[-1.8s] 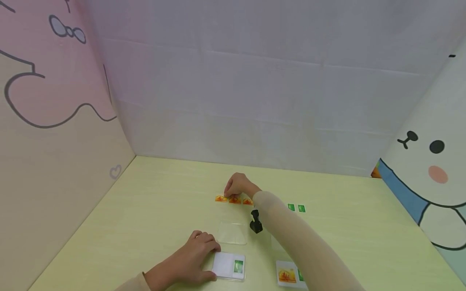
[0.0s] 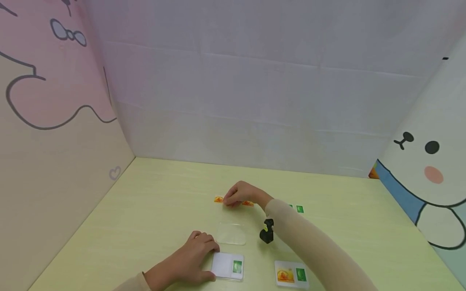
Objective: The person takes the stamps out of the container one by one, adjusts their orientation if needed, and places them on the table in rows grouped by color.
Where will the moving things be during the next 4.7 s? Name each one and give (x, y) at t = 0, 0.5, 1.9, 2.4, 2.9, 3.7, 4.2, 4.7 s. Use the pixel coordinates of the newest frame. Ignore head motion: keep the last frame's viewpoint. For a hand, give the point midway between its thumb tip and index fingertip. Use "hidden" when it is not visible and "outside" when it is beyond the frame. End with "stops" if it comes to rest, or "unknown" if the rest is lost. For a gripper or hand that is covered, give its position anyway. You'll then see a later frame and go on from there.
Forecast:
right hand: (223, 203) (225, 207) (235, 222) (239, 230) (241, 237) (247, 245) (246, 249) (247, 254)

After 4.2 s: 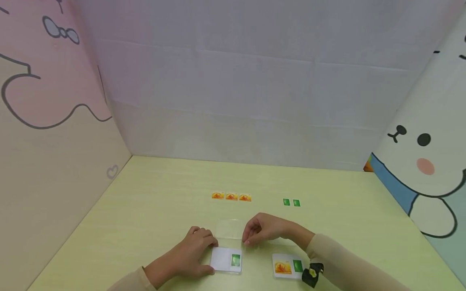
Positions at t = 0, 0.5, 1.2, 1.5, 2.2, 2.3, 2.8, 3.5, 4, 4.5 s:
right hand: (244, 244) (245, 248) (246, 251) (246, 251) (242, 250) (241, 250) (239, 251) (238, 254) stops

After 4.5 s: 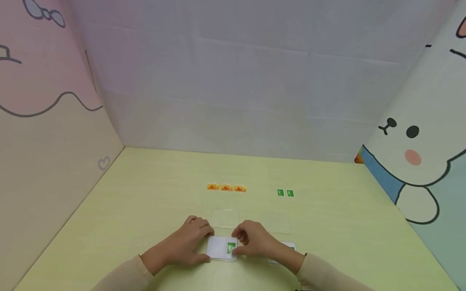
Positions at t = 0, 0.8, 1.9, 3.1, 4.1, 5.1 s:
right hand: (231, 246) (230, 247) (230, 245) (231, 242) (232, 237) (232, 237)

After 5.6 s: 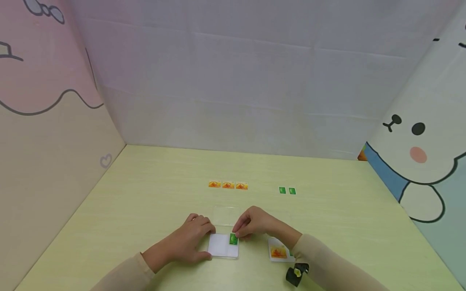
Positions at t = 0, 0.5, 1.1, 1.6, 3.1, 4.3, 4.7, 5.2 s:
green postage stamp: (234, 239) (234, 238) (235, 237) (237, 235) (244, 229) (248, 222) (250, 219) (253, 216)
right hand: (233, 234) (235, 233) (236, 232) (238, 230) (243, 223) (246, 216) (250, 213) (252, 211)

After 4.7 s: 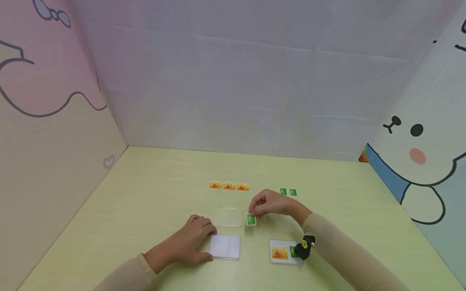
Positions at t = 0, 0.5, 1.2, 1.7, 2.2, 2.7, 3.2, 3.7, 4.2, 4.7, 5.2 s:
green postage stamp: (251, 220) (254, 217) (258, 211) (259, 209) (260, 207) (262, 205) (265, 203) (265, 200) (265, 199) stops
right hand: (251, 214) (253, 211) (256, 206) (258, 204) (259, 203) (261, 201) (264, 199) (265, 196) (264, 194) stops

